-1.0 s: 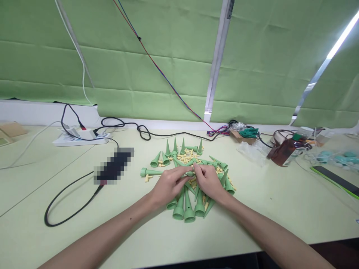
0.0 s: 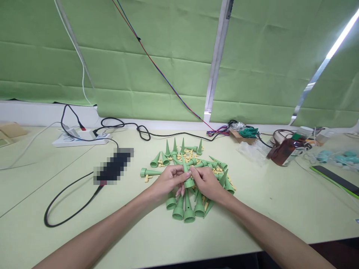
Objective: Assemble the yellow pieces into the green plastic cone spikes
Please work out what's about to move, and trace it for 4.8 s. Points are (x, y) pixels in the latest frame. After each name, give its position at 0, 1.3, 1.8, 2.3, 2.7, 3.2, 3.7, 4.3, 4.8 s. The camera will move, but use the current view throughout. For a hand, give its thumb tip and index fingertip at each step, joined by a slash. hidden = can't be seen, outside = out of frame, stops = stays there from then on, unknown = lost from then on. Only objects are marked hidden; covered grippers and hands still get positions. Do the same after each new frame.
green plastic cone spike: (187, 176) (186, 177) (185, 178) (185, 179) (186, 179) (185, 179) (182, 174) (179, 178) (179, 187)
yellow T-shaped valve piece: hidden (189, 180) (188, 182) (188, 182) (188, 182) (187, 182) (184, 174) hidden hidden
left hand: (193, 174)/(191, 179) (189, 167)/(188, 180) (190, 169)/(190, 181) (189, 168)/(190, 181) (189, 169)/(190, 181) (189, 168)/(193, 178) (182, 161)/(186, 169) (185, 166)/(182, 159) (182, 177)/(186, 165)
right hand: (190, 168)/(201, 181) (185, 181)/(197, 187) (186, 183)/(196, 188) (186, 183)/(196, 188) (186, 183)/(196, 188) (184, 184)/(195, 189) (183, 184)/(195, 190) (187, 177)/(199, 186) (185, 179)/(197, 189)

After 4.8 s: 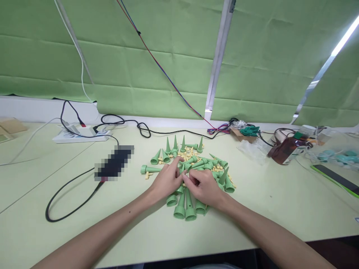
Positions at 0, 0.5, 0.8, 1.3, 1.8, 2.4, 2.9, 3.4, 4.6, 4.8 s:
left hand: (182, 174)/(186, 163) (184, 169)/(185, 165) (184, 166)/(185, 164) (184, 166)/(185, 163) (184, 167)/(186, 164) (184, 167)/(185, 166) (185, 165)/(186, 165) (188, 168)/(186, 176) (186, 166)/(182, 175) (186, 166)/(180, 176)
right hand: (186, 177)/(197, 186) (185, 179)/(198, 187) (190, 169)/(195, 176) (197, 162)/(192, 161) (194, 164)/(191, 164) (194, 163)/(192, 163) (196, 156)/(193, 159) (193, 164)/(191, 169) stops

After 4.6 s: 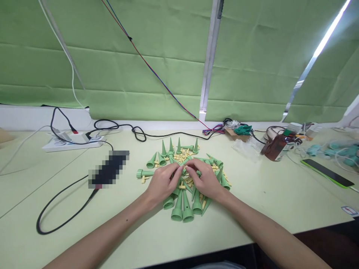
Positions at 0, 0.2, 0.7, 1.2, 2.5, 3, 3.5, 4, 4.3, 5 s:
green plastic cone spike: (176, 189) (176, 188) hidden hidden (175, 168) (174, 167) (175, 168) (178, 164) (177, 168) (177, 170)
yellow T-shaped valve piece: (182, 187) (183, 187) (184, 187) (184, 188) (181, 172) (179, 170) (180, 170) (184, 168) stops
left hand: (182, 168)/(178, 178) (181, 168)/(176, 178) (182, 177)/(182, 176) (182, 177)/(184, 173) (178, 162)/(176, 156) (178, 160)/(175, 155) (178, 160)/(175, 156) (183, 163)/(181, 156) (185, 163)/(184, 167) (185, 165)/(183, 170)

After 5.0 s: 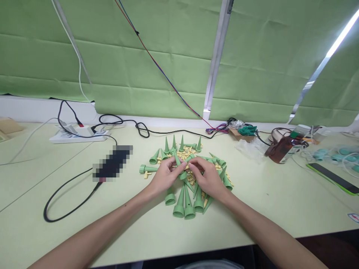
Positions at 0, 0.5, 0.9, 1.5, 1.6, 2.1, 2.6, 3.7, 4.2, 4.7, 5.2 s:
green plastic cone spike: (180, 167) (181, 168) (181, 169) (179, 166) (179, 166) (180, 167) (180, 167) (182, 169) (183, 174) (184, 177) (185, 180)
left hand: (188, 162)/(185, 167) (187, 162)/(184, 170) (189, 164)/(185, 171) (186, 160)/(182, 169) (187, 161)/(183, 169) (188, 162)/(185, 167) (187, 160)/(182, 167) (191, 166)/(187, 169) (190, 175)/(194, 171) (189, 177)/(194, 172) (188, 178)/(194, 175)
right hand: (191, 165)/(188, 169) (190, 165)/(191, 173) (189, 165)/(200, 176) (189, 167)/(187, 170) (189, 167)/(188, 172) (189, 163)/(191, 172) (189, 167)/(186, 167) (189, 165)/(192, 174) (190, 164)/(199, 176) (190, 163)/(199, 177) (190, 163)/(196, 179)

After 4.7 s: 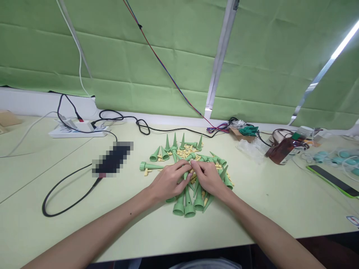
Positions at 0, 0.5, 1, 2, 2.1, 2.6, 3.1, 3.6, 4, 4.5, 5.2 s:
right hand: (191, 161)/(199, 176) (191, 161)/(197, 177) (191, 161)/(199, 177) (192, 161)/(200, 172) (192, 161)/(201, 173) (192, 160)/(203, 174) (193, 159)/(203, 173) (193, 163)/(191, 168) (192, 162)/(195, 171) (192, 162)/(199, 172) (192, 162)/(194, 170)

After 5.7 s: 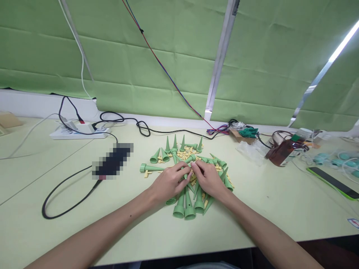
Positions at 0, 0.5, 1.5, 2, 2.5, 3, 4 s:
right hand: (192, 164)/(200, 175) (192, 164)/(192, 171) (193, 165)/(193, 172) (192, 165)/(194, 173) stops

